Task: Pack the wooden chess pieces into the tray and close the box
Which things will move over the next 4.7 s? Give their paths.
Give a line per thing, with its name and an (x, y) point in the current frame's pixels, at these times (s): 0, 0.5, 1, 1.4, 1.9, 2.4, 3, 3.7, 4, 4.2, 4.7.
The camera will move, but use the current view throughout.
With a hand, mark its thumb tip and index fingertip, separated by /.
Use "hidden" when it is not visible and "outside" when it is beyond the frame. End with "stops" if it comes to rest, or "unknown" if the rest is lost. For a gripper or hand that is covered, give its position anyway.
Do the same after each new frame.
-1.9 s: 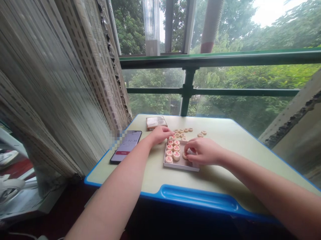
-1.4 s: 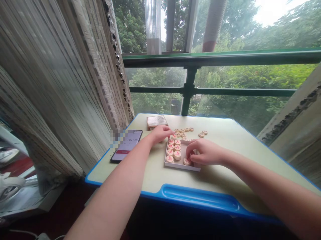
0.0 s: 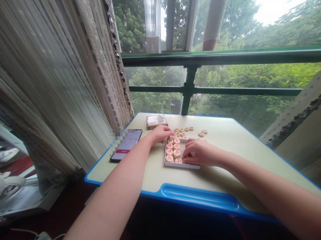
left hand: (178, 134)/(173, 136) (178, 134)/(173, 136) (178, 133)/(172, 136) (177, 134)/(173, 136) (175, 134)/(173, 136) (175, 133)/(174, 137) (170, 134)/(168, 127) (181, 134)/(181, 127) (183, 139)/(184, 131) (182, 136)/(185, 130) (183, 136)/(185, 130)
right hand: (183, 161)/(183, 161) (182, 161)/(184, 161) (182, 160)/(184, 161) (182, 161)/(184, 161) (182, 161)/(183, 161) (188, 151)/(185, 155) (190, 143)/(188, 147) (185, 140)/(183, 132) (185, 141)/(182, 137) stops

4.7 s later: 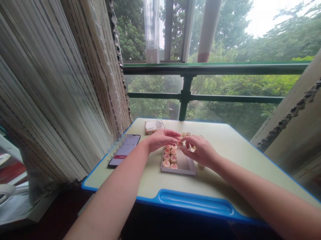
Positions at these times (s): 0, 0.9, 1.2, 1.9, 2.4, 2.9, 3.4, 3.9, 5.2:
round wooden chess piece with red character: (180, 142) (176, 164) (175, 164) stops
left hand: (179, 142)/(181, 136) (171, 126)/(169, 127) (170, 127)/(170, 128) (171, 128)/(169, 130) (168, 132)/(170, 132) (169, 136)/(171, 136) (173, 141)/(174, 141) (176, 146)/(176, 146) (172, 139)/(171, 142)
right hand: (182, 147)/(181, 143) (178, 168)/(179, 164) (180, 166)/(178, 163) (179, 164)/(178, 164) (183, 151)/(181, 150) (189, 145)/(184, 146) (195, 142)/(190, 143) (196, 141)/(191, 142) (189, 140)/(186, 139)

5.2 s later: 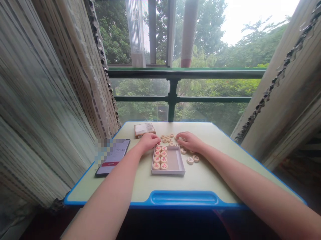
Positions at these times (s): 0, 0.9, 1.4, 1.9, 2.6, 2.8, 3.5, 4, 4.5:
round wooden chess piece with black character: hidden (177, 138) (177, 140) (173, 138) (169, 139) (169, 139) (170, 140) stops
left hand: (161, 140)/(160, 144) (160, 140)/(159, 144) (161, 141)/(160, 144) (165, 137)/(165, 136) (168, 138)/(167, 140) (168, 139)/(167, 141) (169, 140)/(169, 141) (170, 142)/(170, 143) (168, 138)/(168, 141)
right hand: (177, 140)/(175, 139) (178, 139)/(176, 136) (177, 141)/(176, 138) (174, 140)/(173, 135) (171, 142)/(170, 137) (172, 141)/(170, 137) (170, 146)/(172, 139) stops

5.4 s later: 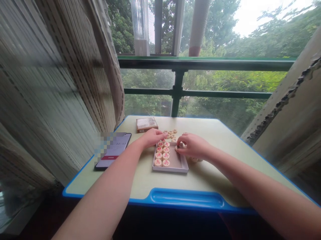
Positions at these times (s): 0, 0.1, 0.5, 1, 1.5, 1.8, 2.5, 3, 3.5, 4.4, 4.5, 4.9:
left hand: (169, 135)/(166, 140) (169, 136)/(165, 141) (170, 137)/(165, 141) (169, 136)/(165, 141) (166, 134)/(163, 141) (166, 131)/(163, 140) (164, 131)/(163, 140) (166, 132)/(163, 141) (169, 130)/(163, 139) (170, 125)/(167, 134) (170, 125)/(168, 135) (173, 127)/(172, 139)
right hand: (177, 149)/(178, 147) (178, 149)/(178, 146) (180, 149)/(179, 147) (179, 150)/(179, 148) (181, 149)/(179, 147) (181, 149)/(179, 148) (190, 131)/(188, 134) (198, 133)/(194, 134) (197, 137)/(192, 137) (199, 135)/(191, 135) (198, 136)/(191, 135) (197, 137)/(192, 137)

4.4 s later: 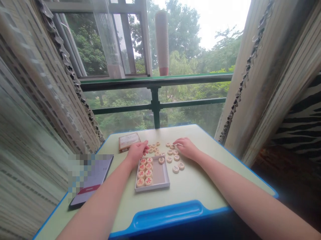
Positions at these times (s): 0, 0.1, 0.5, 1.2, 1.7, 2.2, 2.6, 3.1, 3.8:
round wooden chess piece with black character: (173, 147) (173, 147) (173, 147) (175, 147) (178, 145) (174, 146) (165, 151) stops
left hand: (149, 140)/(148, 149) (149, 140)/(149, 149) (152, 142)/(154, 154) (152, 142)/(153, 153) (152, 145)/(152, 152) (152, 145)/(151, 152) (155, 142)/(155, 146) (162, 151)/(163, 153) (162, 150)/(163, 150)
right hand: (178, 144)/(172, 145) (178, 145)/(172, 145) (177, 146)/(173, 146) (176, 147)/(176, 146) (181, 147)/(176, 144) (175, 148)/(172, 144) (169, 154)/(164, 144) (165, 156)/(165, 148) (166, 155)/(165, 150)

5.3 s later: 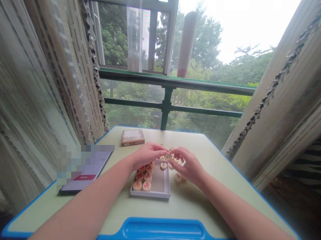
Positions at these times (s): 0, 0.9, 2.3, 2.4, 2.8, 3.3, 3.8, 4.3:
round wooden chess piece with black character: (168, 156) (164, 164) stops
left hand: (169, 152)/(171, 154) (157, 149)/(154, 154) (158, 150)/(154, 156) (159, 150)/(155, 157) (161, 150)/(156, 157) (161, 150)/(157, 156) (158, 148)/(155, 153) (157, 145)/(154, 152)
right hand: (171, 161)/(170, 155) (165, 167)/(166, 164) (164, 165)/(166, 164) (165, 165)/(166, 164) (166, 166)/(166, 163) (185, 151)/(182, 151) (170, 155)/(169, 151) (172, 149)/(172, 149)

